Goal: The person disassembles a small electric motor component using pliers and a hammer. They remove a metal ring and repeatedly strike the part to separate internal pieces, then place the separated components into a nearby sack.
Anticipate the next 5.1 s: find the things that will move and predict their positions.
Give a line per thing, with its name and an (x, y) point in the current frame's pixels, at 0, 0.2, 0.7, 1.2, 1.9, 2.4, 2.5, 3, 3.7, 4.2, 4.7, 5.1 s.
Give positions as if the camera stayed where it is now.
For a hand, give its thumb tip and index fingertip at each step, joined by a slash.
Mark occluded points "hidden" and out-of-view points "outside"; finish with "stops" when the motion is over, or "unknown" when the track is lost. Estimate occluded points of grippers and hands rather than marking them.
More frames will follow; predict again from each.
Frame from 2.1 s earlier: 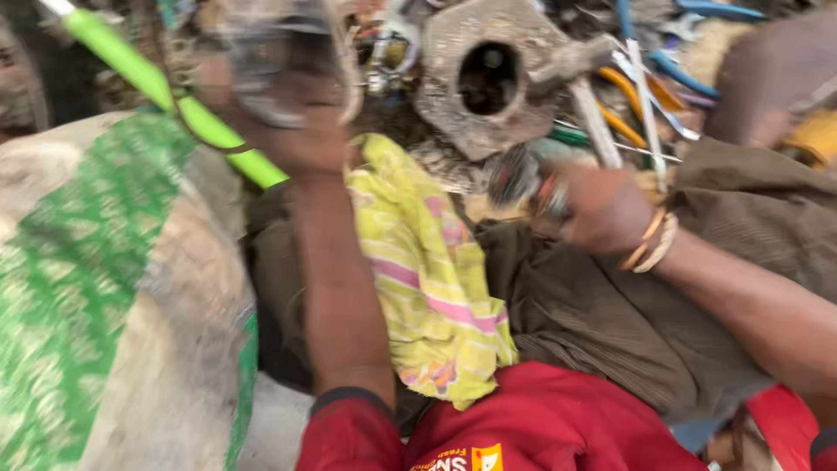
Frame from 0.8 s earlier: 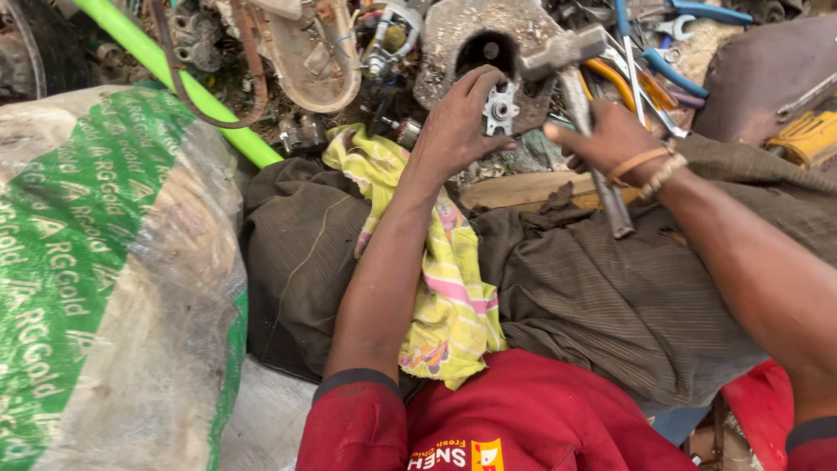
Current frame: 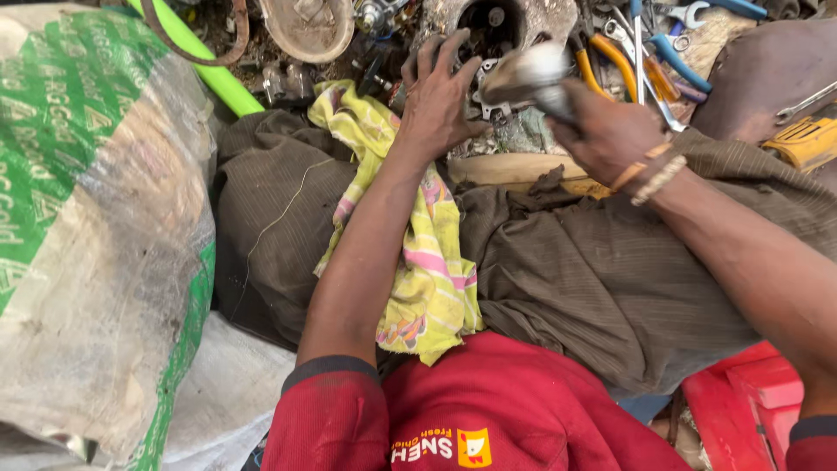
steel hammer: (547, 92) (552, 81) (548, 65) (587, 83) (546, 83) (597, 39) (640, 56) (584, 70) (591, 39) (607, 48) (679, 27) (616, 7)
cast aluminium motor end bracket: (489, 89) (493, 90) (492, 89) (497, 83) (495, 94) (493, 73) (496, 85) (496, 82) (500, 67) (508, 65) (513, 75) (499, 76)
left hand: (486, 135)/(477, 61) (490, 133)/(475, 55) (493, 134)/(477, 60) (492, 125)/(480, 57) (489, 121)/(476, 54) (490, 126)/(477, 56) (491, 130)/(476, 58) (494, 127)/(478, 57) (498, 125)/(480, 52) (501, 117)/(488, 54) (505, 125)/(484, 55) (501, 124)/(482, 43)
right hand: (549, 112)/(569, 87) (558, 113)/(574, 76) (549, 104)/(568, 76) (557, 108)/(571, 85) (558, 103)/(576, 83) (575, 85)/(595, 58) (573, 81)/(588, 62) (567, 86)/(585, 88) (586, 93)/(611, 66) (586, 81)/(609, 56) (643, 51)/(660, 25) (603, 40)/(626, 31)

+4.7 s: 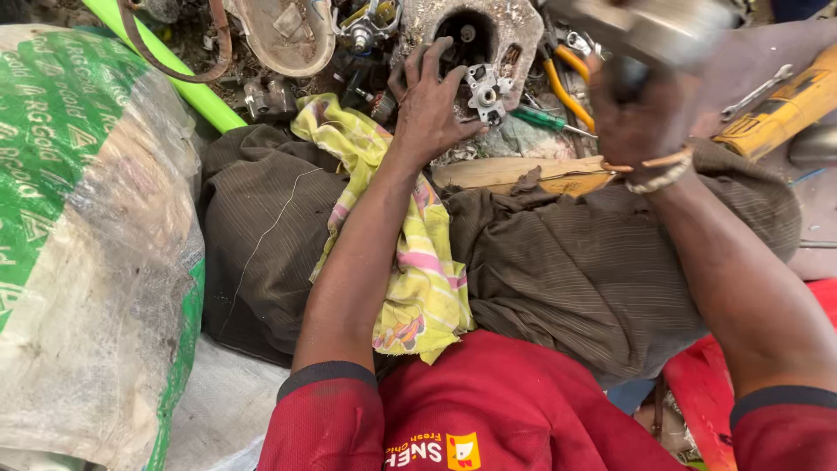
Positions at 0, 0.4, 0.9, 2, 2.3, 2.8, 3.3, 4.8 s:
steel hammer: (634, 50) (578, 33) (565, 62) (568, 71) stops
cast aluminium motor end bracket: (488, 94) (475, 95) (461, 55) (415, 110) (448, 128) hidden hidden hidden
left hand: (483, 140)/(460, 76) (479, 139)/(458, 65) (446, 77)/(431, 28) (360, 129)/(424, 99) (385, 140)/(448, 112) (391, 102)/(396, 87) (356, 86)/(364, 74) (370, 110)/(334, 81)
right hand: (604, 71)/(618, 48) (568, 62)/(587, 54) (543, 76)/(547, 74) (547, 125)/(542, 108) (530, 130)/(520, 130) (470, 76)/(481, 44) outside (579, 89)/(593, 53)

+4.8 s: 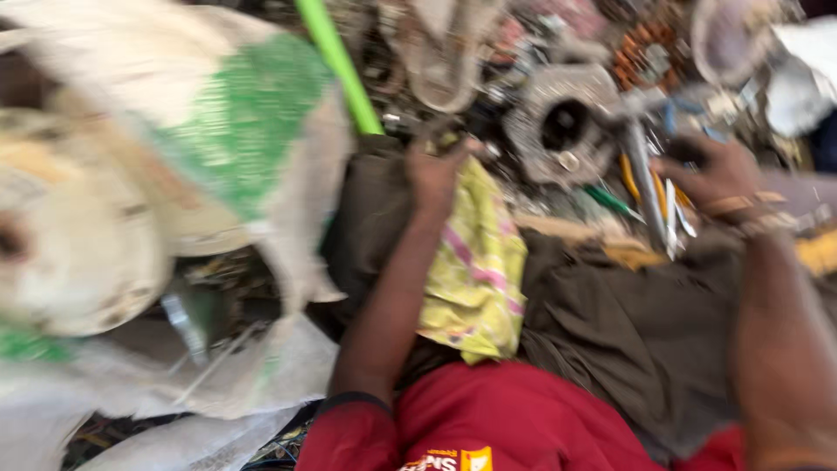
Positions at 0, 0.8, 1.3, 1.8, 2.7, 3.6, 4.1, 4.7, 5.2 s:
motor rotor with shaft: hidden (498, 137) (498, 137) (498, 137) (498, 137) (498, 137) (498, 137) (476, 130) (468, 133)
small metal bushing ring: (568, 162) (585, 160) (600, 159) (621, 174) (587, 184) hidden hidden hidden hidden
left hand: (479, 143)/(459, 116) (557, 156)/(561, 141) (583, 157)/(591, 150) (606, 179)/(607, 162) (594, 199)/(592, 165) (175, 262)/(104, 272) (487, 116)/(481, 96) (453, 109)/(447, 95) (474, 86)/(439, 45)
right hand: (651, 169)/(666, 148) (628, 147)/(648, 124) (628, 183)/(639, 154) (618, 197)/(628, 161) (596, 214)/(601, 157) (682, 154)/(677, 137) (763, 118)/(754, 112) (707, 132)/(709, 120) (715, 107)/(722, 99)

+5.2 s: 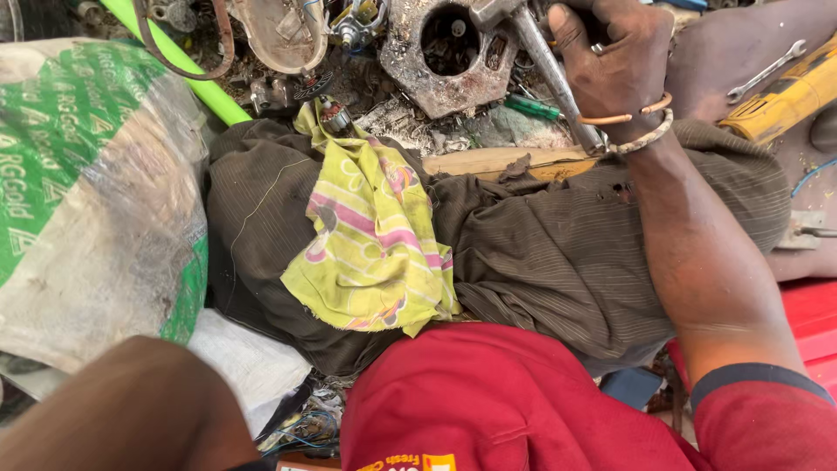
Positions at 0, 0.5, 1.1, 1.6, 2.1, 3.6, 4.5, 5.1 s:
steel hammer: (539, 50) (539, 50) (539, 50) (533, 39) outside outside stops
motor stator with copper windings: (357, 24) (357, 24) (364, 17) (369, 13) outside (448, 43) (464, 51) outside
left hand: (278, 93)/(216, 65) (210, 168)/(118, 148) (269, 92)/(156, 41) (390, 49)/outside (355, 1)/outside (419, 35)/outside (467, 130)/outside (407, 39)/outside
right hand: (556, 10)/outside (550, 32)/(559, 40) (553, 23)/(558, 16) (535, 85)/(567, 65) (578, 35)/(605, 22) (439, 107)/(470, 16) (507, 34)/(474, 65) (436, 139)/(443, 104)

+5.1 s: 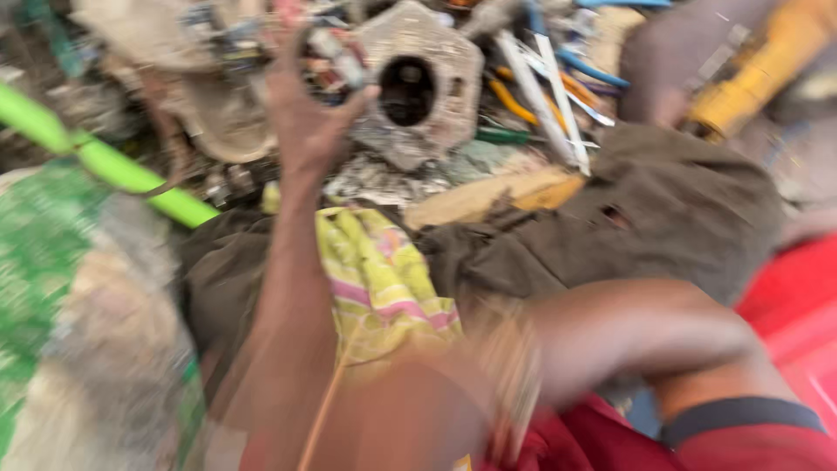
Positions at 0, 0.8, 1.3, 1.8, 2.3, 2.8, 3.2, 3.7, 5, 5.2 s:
steel hammer: (514, 60) (514, 60) (518, 55) (520, 52) (521, 51) (505, 21) (426, 72) (472, 49) (450, 44) (475, 50)
motor stator with copper windings: (336, 63) (369, 80) (374, 87) (379, 93) (370, 91) (365, 83) (367, 87) (370, 85) (364, 90) (362, 86)
left hand: (370, 101)/(299, 30) (403, 119)/(350, 48) (400, 87)/(339, 22) (408, 121)/(347, 42) (400, 125)/(347, 40) (389, 124)/(338, 52) (392, 126)/(339, 54) (394, 126)/(339, 54) (384, 127)/(335, 49) (387, 128)/(337, 54)
right hand: (436, 205)/(434, 169) (478, 67)/(485, 49) (325, 204)/(336, 165) (451, 92)/(439, 82) (524, 75)/(548, 55) (497, 77)/(516, 4) (442, 124)/(448, 52) (463, 110)/(473, 45) (458, 88)/(475, 36) (454, 89)/(463, 67)

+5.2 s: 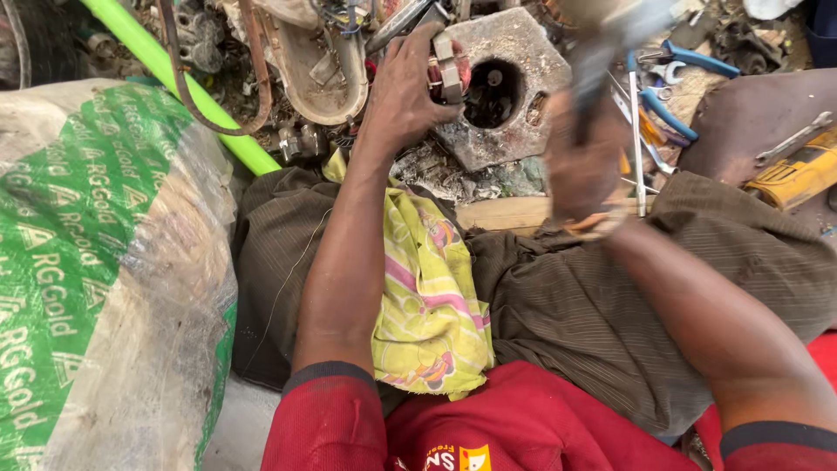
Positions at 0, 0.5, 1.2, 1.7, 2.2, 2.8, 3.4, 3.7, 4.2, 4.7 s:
steel hammer: (591, 65) (555, 65) (529, 72) (564, 63) (545, 80) (591, 68) (505, 96) (609, 77) (586, 81) (504, 87)
left hand: (458, 116)/(437, 29) (462, 137)/(429, 37) (448, 119)/(445, 29) (450, 118)/(438, 29) (448, 112)/(438, 27) (467, 116)/(444, 19) (463, 114)/(450, 24) stops
right hand: (556, 96)/(566, 78) (540, 108)/(561, 69) (532, 119)/(553, 70) (539, 112)/(560, 71) (523, 113)/(555, 55) (569, 112)/(582, 55) (515, 117)/(535, 71) (568, 110)/(581, 69) (546, 99)/(546, 92) (500, 114)/(510, 85)

